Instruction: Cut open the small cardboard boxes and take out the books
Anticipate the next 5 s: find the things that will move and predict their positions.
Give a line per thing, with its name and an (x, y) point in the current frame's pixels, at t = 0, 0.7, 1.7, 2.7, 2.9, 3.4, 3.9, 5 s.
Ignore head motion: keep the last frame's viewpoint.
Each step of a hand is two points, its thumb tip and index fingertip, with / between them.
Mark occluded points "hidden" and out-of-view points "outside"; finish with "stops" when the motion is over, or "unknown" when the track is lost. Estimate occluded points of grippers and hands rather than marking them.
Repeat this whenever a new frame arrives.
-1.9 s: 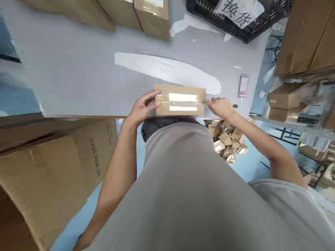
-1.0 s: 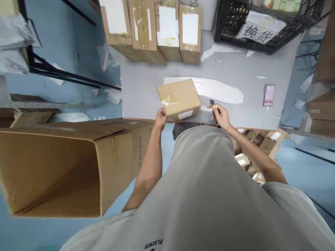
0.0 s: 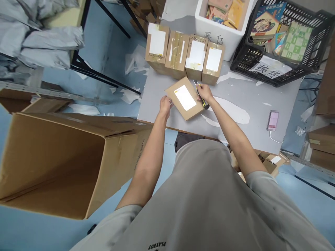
small taped cardboard box: (185, 98) (205, 101) (222, 125) (222, 125) (222, 125) (223, 125) (222, 126) (221, 128)
yellow and black utility knife: (202, 96) (224, 117) (242, 139) (214, 132) (214, 131) (212, 132) (213, 137) (239, 141)
right hand: (192, 81)/(195, 90) (226, 101)/(220, 108) (242, 132)/(240, 127) (211, 132)/(211, 130) (211, 131)/(211, 129) (211, 135)/(211, 134) (212, 137)/(210, 137) (232, 136)/(230, 139)

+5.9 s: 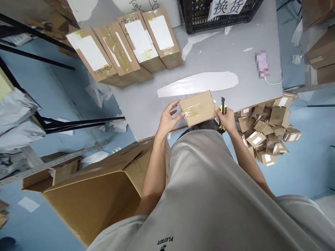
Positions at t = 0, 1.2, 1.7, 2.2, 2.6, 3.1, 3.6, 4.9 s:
small taped cardboard box: (197, 109) (195, 104) (195, 105) (197, 106) (191, 108) (177, 113) (196, 109) (195, 111)
yellow and black utility knife: (222, 115) (216, 107) (216, 107) (219, 117) (231, 109) (205, 108) (220, 105) hidden
left hand: (187, 113)/(181, 100) (212, 110)/(214, 101) (214, 114)/(214, 102) (217, 116)/(214, 102) (208, 114)/(203, 98) (162, 122)/(157, 111) (178, 116)/(178, 108) (184, 122)/(179, 111)
right hand: (215, 108)/(217, 111) (214, 108)/(213, 101) (214, 108)/(215, 103) (218, 118)/(218, 116) (224, 107)/(225, 110) (199, 104)/(201, 109) (214, 105)/(215, 106) (185, 118)/(186, 116)

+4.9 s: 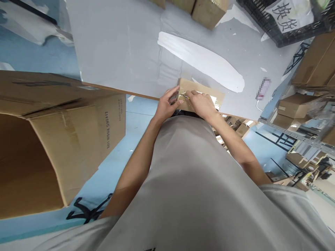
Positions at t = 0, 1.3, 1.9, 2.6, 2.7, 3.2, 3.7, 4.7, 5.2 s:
small taped cardboard box: (200, 98) (204, 100) (202, 101) (196, 100) (193, 100) (188, 92) (203, 94) (206, 94) (206, 94)
yellow and black utility knife: hidden (202, 97) (220, 112) (221, 119) (218, 117) (215, 109) (229, 107) (197, 104) (194, 102)
left hand: (183, 102)/(180, 86) (196, 87)/(195, 75) (193, 87)/(192, 79) (183, 81)/(183, 72) (179, 79)/(180, 70) (163, 76)/(163, 68) (188, 74)/(188, 69) (195, 87)/(192, 80) (195, 86)/(191, 80)
right hand: (188, 99)/(187, 96) (202, 101)/(198, 97) (221, 114)/(216, 113) (220, 119)/(217, 115) (217, 117)/(214, 114) (216, 102)/(209, 102) (227, 102)/(222, 101) (195, 104)/(192, 107) (192, 103)/(189, 105)

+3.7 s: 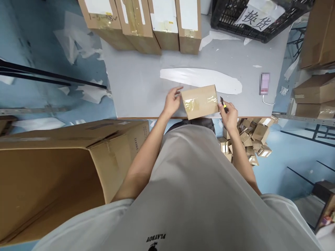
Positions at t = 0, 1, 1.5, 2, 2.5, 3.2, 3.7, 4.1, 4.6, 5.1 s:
yellow and black utility knife: (225, 107) (193, 111) (191, 110) (189, 113) (204, 115) (221, 117) (218, 110) (216, 108) (217, 111) (233, 112)
left hand: (182, 90)/(182, 86) (188, 98)/(185, 93) (188, 97)/(185, 93) (187, 98)/(185, 94) (188, 97)/(185, 95) (215, 109)/(215, 104) (213, 108)/(215, 103) (213, 109)/(215, 105) (213, 110)/(216, 105) (210, 110)/(211, 103)
right hand: (220, 102)/(218, 103) (191, 112)/(190, 114) (188, 111)/(188, 113) (187, 115)/(187, 118) (203, 116)/(203, 117) (217, 111)/(216, 117) (216, 111)/(215, 104) (215, 109)/(215, 106) (218, 116)/(217, 114) (231, 111)/(232, 107)

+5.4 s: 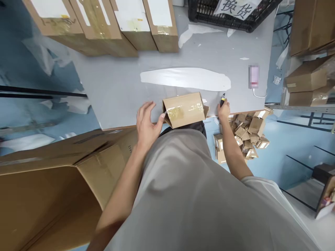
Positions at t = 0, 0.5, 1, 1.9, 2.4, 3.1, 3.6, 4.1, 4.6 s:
small taped cardboard box: (184, 109) (185, 110) (183, 107) (174, 100) (174, 94) (178, 99) (178, 101) (175, 105) (170, 104)
left hand: (164, 115)/(158, 103) (164, 114)/(163, 110) (157, 107)/(160, 108) (162, 109)/(161, 106) (166, 114)/(167, 107) (171, 116)/(179, 113) (163, 115)/(167, 110) (148, 117)/(151, 112) (174, 101)/(180, 100)
right hand: (220, 105)/(225, 99) (216, 100)/(217, 98) (198, 102)/(198, 100) (198, 98)/(197, 98) (181, 88)/(185, 76) (199, 102)/(198, 88) (198, 110)/(198, 102) (193, 113)/(195, 103) (192, 114)/(195, 104)

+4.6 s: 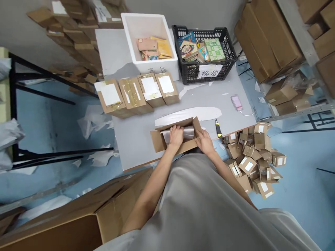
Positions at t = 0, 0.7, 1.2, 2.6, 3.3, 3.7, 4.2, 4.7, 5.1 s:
small taped cardboard box: (178, 137) (196, 131) (167, 142) stops
small illustrated book: (178, 135) (162, 129) (169, 141) (220, 113) (242, 92) (236, 93) (236, 97) (233, 100) (229, 101)
white foam wrapping sheet: (178, 135) (163, 128) (170, 140) (203, 114) (215, 91) (212, 94) (209, 100) (204, 102) (205, 104)
left hand: (181, 132)/(185, 131) (157, 130)/(158, 127) (156, 133)/(165, 131) (214, 119)/(213, 120) (228, 105)/(223, 101) (226, 101)/(220, 105) (229, 112)/(227, 108) (218, 107)/(210, 109) (225, 106)/(218, 111)
right hand: (197, 139)/(197, 131) (194, 128)/(194, 118) (182, 132)/(182, 127) (225, 115)/(224, 114) (238, 100)/(234, 102) (233, 98)/(230, 101) (225, 105)/(222, 107) (232, 103)/(227, 105) (227, 105)/(224, 105)

